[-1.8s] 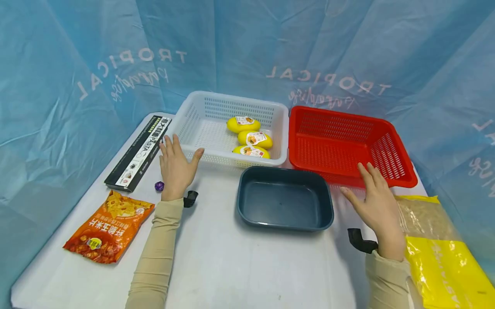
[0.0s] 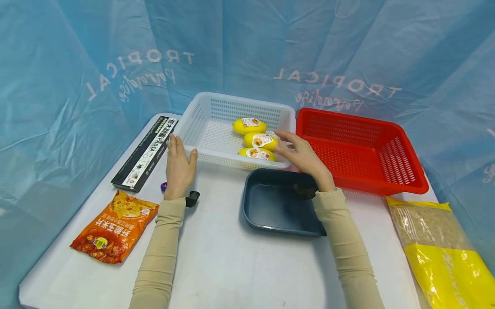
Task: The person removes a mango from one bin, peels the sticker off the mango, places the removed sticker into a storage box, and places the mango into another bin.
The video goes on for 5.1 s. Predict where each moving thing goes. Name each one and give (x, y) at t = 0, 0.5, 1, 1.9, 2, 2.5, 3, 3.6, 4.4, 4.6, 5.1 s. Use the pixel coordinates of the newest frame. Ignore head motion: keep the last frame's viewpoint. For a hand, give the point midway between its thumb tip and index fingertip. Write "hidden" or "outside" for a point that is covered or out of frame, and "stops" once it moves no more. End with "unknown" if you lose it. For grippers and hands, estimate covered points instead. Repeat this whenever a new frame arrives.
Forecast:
yellow mango: (257, 156) (257, 156) (257, 156) (257, 156) (257, 156) (253, 153) (254, 151) (258, 145) (281, 162) (284, 169) (291, 185)
white fruit sticker: (258, 154) (258, 154) (258, 154) (258, 154) (258, 154) (252, 150) (252, 148) (260, 139) (289, 160) (293, 169) (302, 187)
right hand: (270, 142) (256, 145) (249, 147) (244, 151) (244, 151) (243, 153) (243, 151) (248, 142) (273, 158) (276, 167) (283, 184)

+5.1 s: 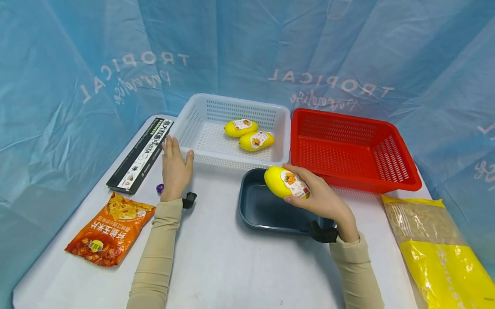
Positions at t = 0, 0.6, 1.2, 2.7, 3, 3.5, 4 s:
yellow mango: (286, 184) (287, 216) (274, 245) (267, 252) stops
white fruit sticker: (295, 184) (295, 217) (281, 243) (273, 254) (277, 258) stops
right hand: (279, 183) (279, 215) (266, 243) (261, 249) stops

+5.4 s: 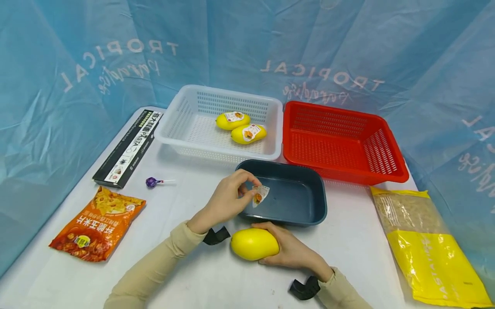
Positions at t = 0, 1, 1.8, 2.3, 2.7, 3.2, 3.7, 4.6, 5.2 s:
left hand: (254, 190) (258, 183) (265, 185) (267, 186) (268, 186) (263, 186) (267, 219) (265, 244) (260, 243)
right hand: (250, 242) (251, 243) (250, 243) (249, 243) (243, 245) (253, 240) (294, 187) (365, 166) (372, 171)

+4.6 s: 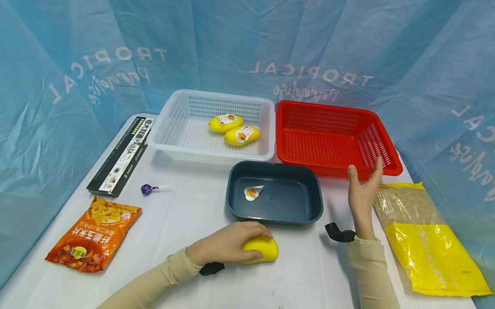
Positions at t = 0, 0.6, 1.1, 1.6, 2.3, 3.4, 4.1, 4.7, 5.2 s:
yellow mango: (254, 249) (255, 248) (256, 247) (257, 248) (257, 249) (265, 247) (277, 222) (289, 183) (302, 160)
left hand: (263, 245) (258, 244) (255, 244) (255, 247) (255, 248) (263, 245) (273, 228) (284, 190) (296, 168)
right hand: (358, 161) (366, 166) (365, 167) (364, 167) (384, 163) stops

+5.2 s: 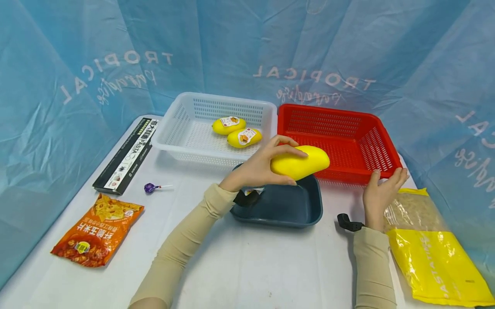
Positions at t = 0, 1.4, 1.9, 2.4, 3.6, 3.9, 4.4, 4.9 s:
yellow mango: (300, 162) (309, 146) (308, 150) (307, 151) (306, 156) (295, 156) stops
left hand: (294, 170) (309, 146) (311, 152) (312, 156) (309, 159) (310, 159) (299, 161) (264, 146)

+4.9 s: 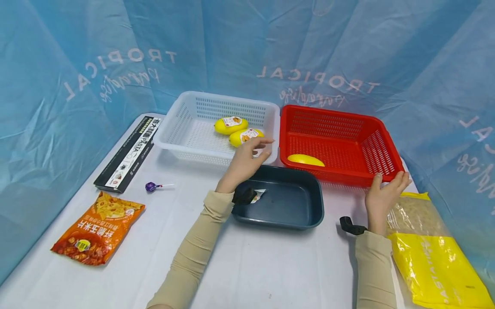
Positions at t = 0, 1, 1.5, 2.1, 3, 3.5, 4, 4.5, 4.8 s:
left hand: (267, 148) (197, 130) (172, 132) (165, 136) stops
right hand: (386, 171) (351, 159) (321, 152) (285, 137) (256, 123) (248, 119) (244, 114) (239, 115) (238, 122)

